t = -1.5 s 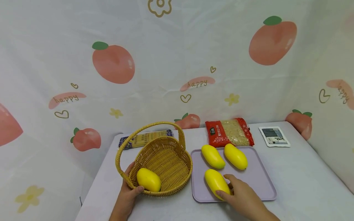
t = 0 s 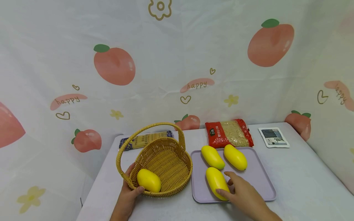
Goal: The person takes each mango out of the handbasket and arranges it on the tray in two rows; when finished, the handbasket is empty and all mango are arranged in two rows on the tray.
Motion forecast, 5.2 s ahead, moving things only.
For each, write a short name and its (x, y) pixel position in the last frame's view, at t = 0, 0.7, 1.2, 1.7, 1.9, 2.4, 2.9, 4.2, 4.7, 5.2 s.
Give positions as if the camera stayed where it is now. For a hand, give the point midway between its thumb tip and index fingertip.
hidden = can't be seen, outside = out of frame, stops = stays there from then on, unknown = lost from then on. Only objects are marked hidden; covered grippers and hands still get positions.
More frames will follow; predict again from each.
yellow mango: (149, 180) (149, 180) (149, 180) (149, 180) (149, 180) (149, 180) (149, 180) (148, 181) (150, 170) (157, 170)
right hand: (218, 185) (215, 168) (201, 161) (177, 163) (170, 162) (154, 163) (146, 167) (146, 180) (147, 170) (154, 169)

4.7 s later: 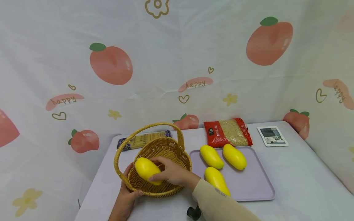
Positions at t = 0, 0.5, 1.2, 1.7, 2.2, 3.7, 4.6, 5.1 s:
yellow mango: (148, 171) (155, 171) (184, 183) (211, 180) (232, 176) (240, 181) stops
right hand: (146, 171) (152, 170) (182, 183) (210, 180) (231, 176) (240, 184) (243, 186) (244, 185)

